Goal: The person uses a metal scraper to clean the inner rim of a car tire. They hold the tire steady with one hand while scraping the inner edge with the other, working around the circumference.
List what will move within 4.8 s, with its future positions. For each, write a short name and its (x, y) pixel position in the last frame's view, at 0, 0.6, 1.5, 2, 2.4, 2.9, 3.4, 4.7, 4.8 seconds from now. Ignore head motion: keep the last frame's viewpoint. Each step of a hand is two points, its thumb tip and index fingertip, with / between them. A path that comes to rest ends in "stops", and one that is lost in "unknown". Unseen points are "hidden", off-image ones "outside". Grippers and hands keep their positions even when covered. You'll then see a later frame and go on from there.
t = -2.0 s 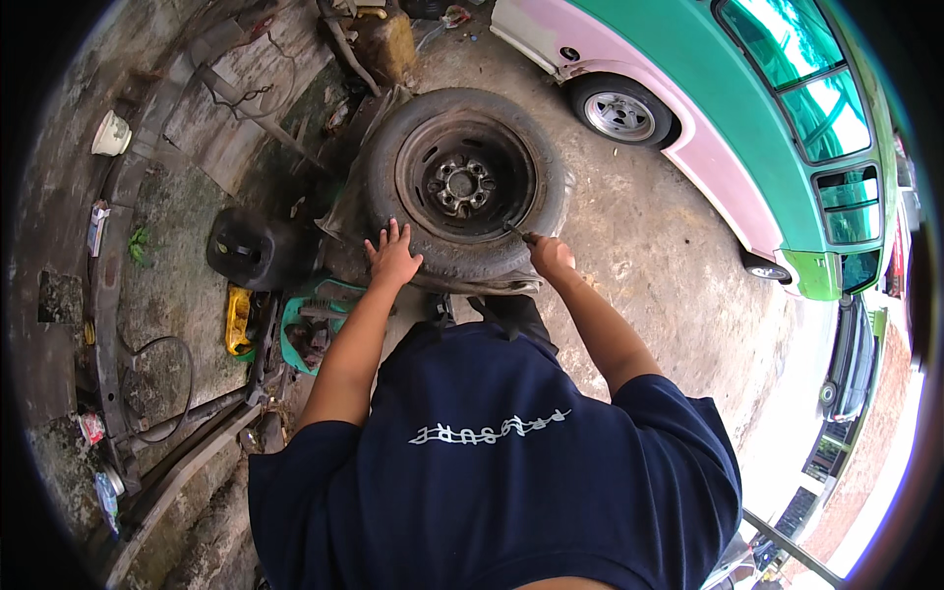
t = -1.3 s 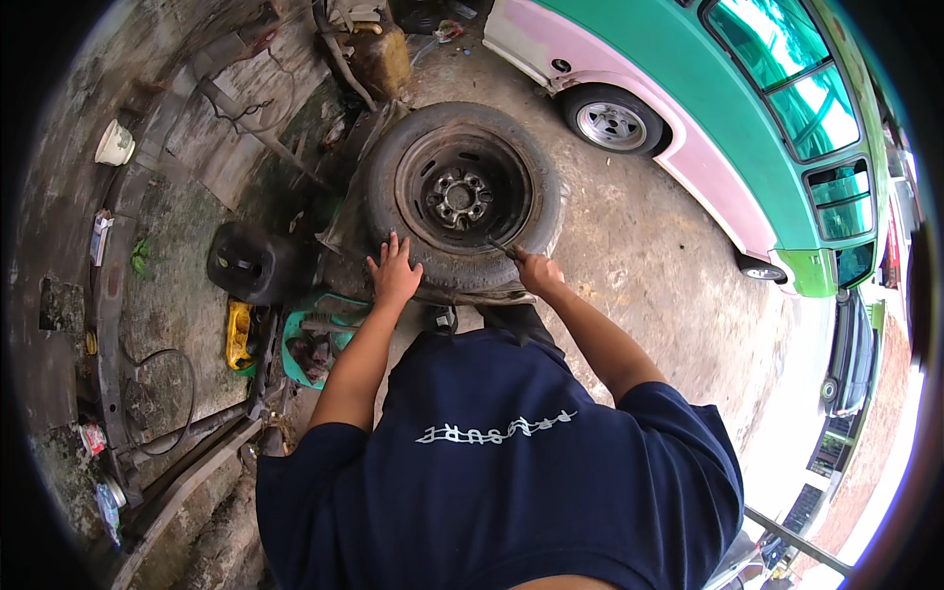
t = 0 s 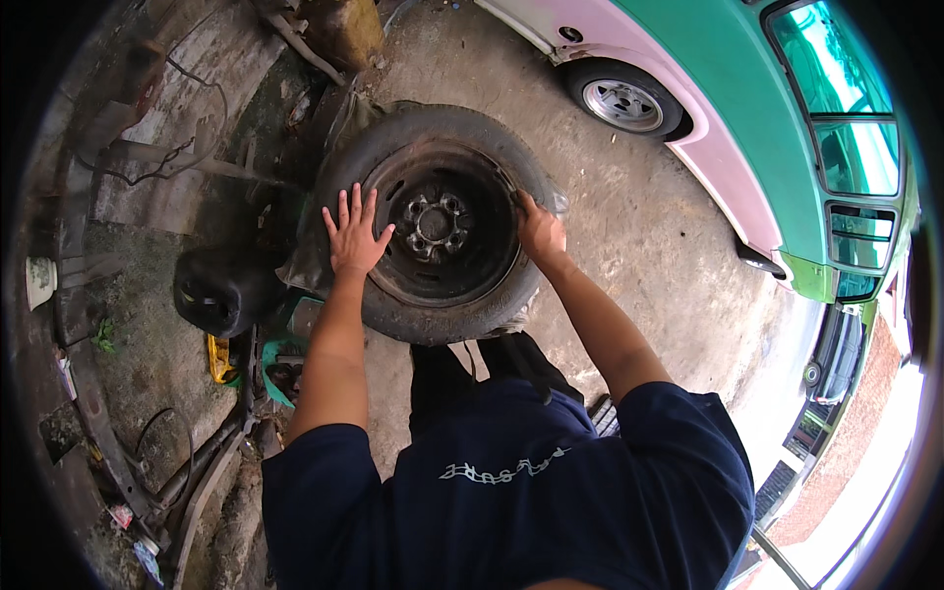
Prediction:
small metal scraper with dark handle: (512, 192) (500, 181) (500, 177) (501, 186) (494, 182) (504, 190) (514, 199) (498, 192) (499, 185)
left hand: (389, 226)/(373, 188) (389, 229)/(370, 190) (386, 224)/(366, 189) (383, 225)/(358, 190) (377, 223)/(351, 191) (379, 224)/(358, 188) unknown
right hand: (515, 206)/(518, 184) (511, 209)/(512, 188) (510, 205)/(518, 194) (508, 210)/(516, 201) (500, 205)/(507, 194) (508, 207)/(517, 199) (515, 206)/(524, 204) (506, 215)/(509, 193) (507, 217)/(511, 191)

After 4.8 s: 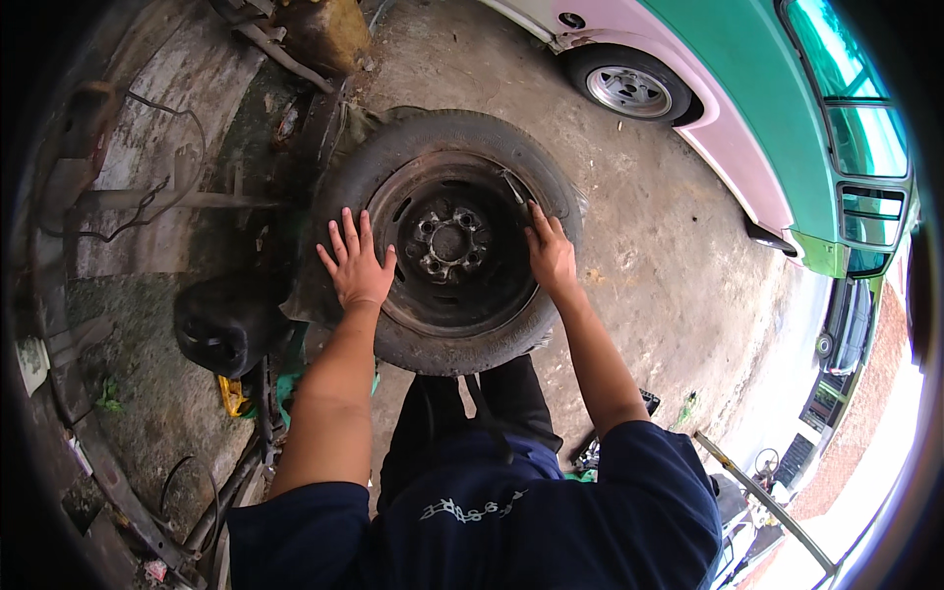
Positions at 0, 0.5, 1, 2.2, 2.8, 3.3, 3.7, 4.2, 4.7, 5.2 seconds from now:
small metal scraper with dark handle: (518, 196) (535, 205) (536, 208) (530, 202) (521, 191) (505, 180) stops
right hand: (529, 231)/(532, 202) (542, 221)/(543, 200) (543, 229)/(543, 204) (530, 217)/(534, 197) (530, 213)/(532, 196) (520, 206)/(522, 187) (525, 209)/(528, 193) (530, 215)/(536, 200) (517, 205)/(519, 189) (525, 209)/(529, 195)

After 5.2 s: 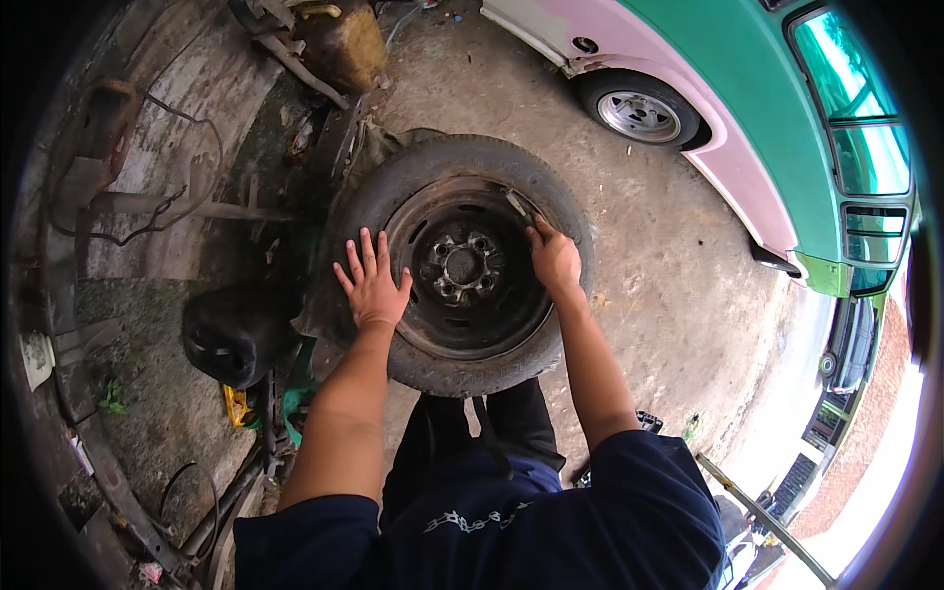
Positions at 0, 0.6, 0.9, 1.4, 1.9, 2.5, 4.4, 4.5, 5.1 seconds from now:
small metal scraper with dark handle: (522, 209) (537, 223) (511, 205) (497, 201) (494, 199) (511, 204) (466, 194) (464, 192) (505, 194)
right hand: (538, 236)/(542, 221) (539, 234)/(545, 223) (524, 225)/(528, 211) (510, 221)/(513, 205) (511, 219)/(511, 203) (524, 227)/(526, 207) (504, 215)/(493, 193) (501, 213)/(491, 192) (531, 224)/(523, 201)

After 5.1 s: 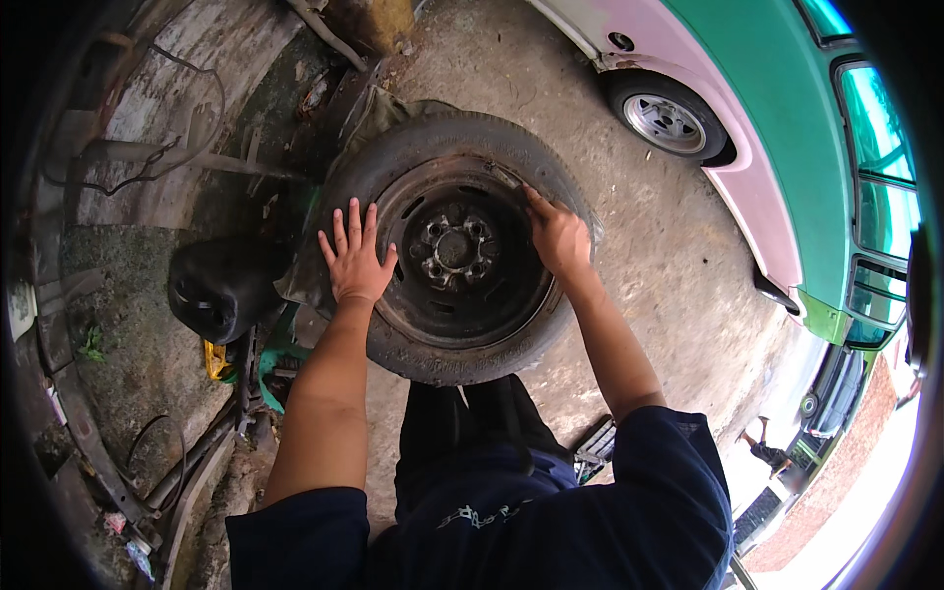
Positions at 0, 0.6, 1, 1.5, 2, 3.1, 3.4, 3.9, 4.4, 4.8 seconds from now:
small metal scraper with dark handle: (510, 181) (524, 194) (518, 203) (527, 205) (522, 201) (517, 208) (523, 215) (520, 211) (523, 206) (485, 184)
right hand: (533, 217)/(529, 191) (540, 227)/(539, 201) (537, 231)/(537, 207) (537, 234)/(541, 213) (532, 230)/(537, 210) (514, 232)/(523, 217) (516, 234)/(524, 221) (515, 231)/(521, 220) (533, 232)/(539, 229) (502, 209)/(510, 200)

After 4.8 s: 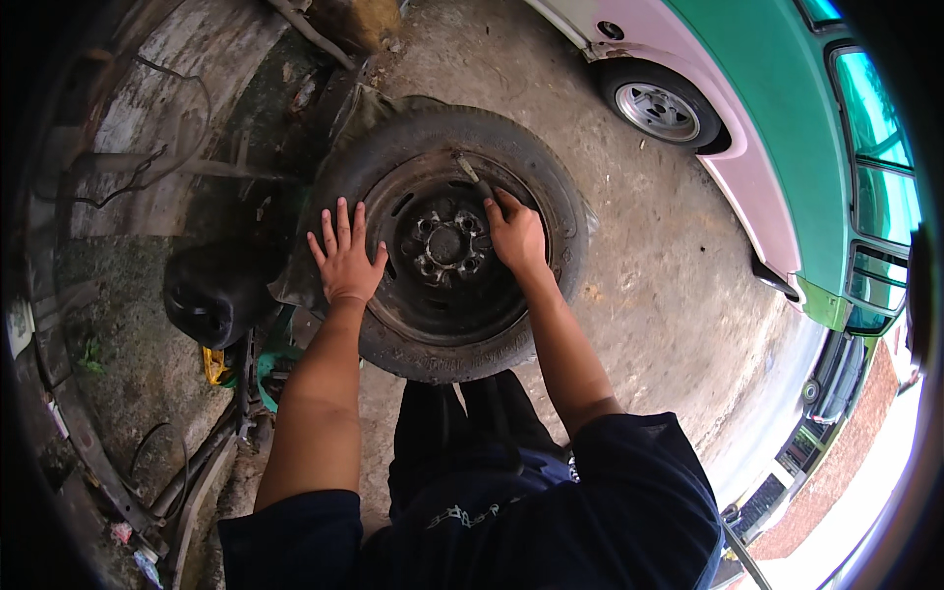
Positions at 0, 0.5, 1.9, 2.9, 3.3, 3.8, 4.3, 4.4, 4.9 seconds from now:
small metal scraper with dark handle: (475, 178) (497, 197) (524, 228) (541, 238) (547, 251) (545, 260) (542, 253) (538, 232) (535, 227)
right hand: (493, 203)/(500, 193) (512, 222)/(520, 214) (540, 244)/(546, 231) (546, 259)/(551, 238) (546, 268)/(555, 250) (544, 273)/(554, 258) (540, 271)/(550, 257) (539, 268)/(548, 255) (538, 263)/(546, 254)

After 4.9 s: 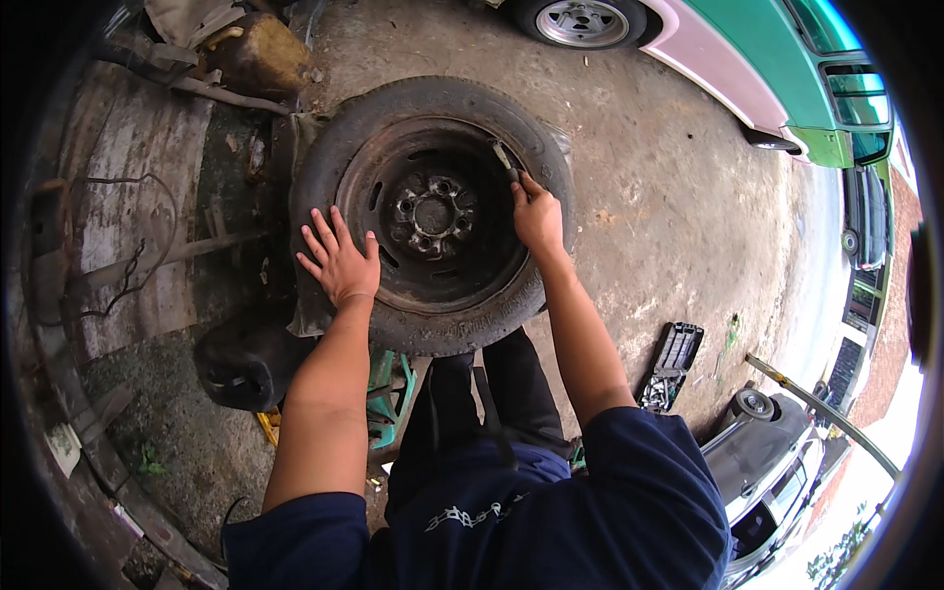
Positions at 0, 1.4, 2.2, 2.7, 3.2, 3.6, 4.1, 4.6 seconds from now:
small metal scraper with dark handle: (506, 164) (515, 182) (508, 173) (522, 180) stops

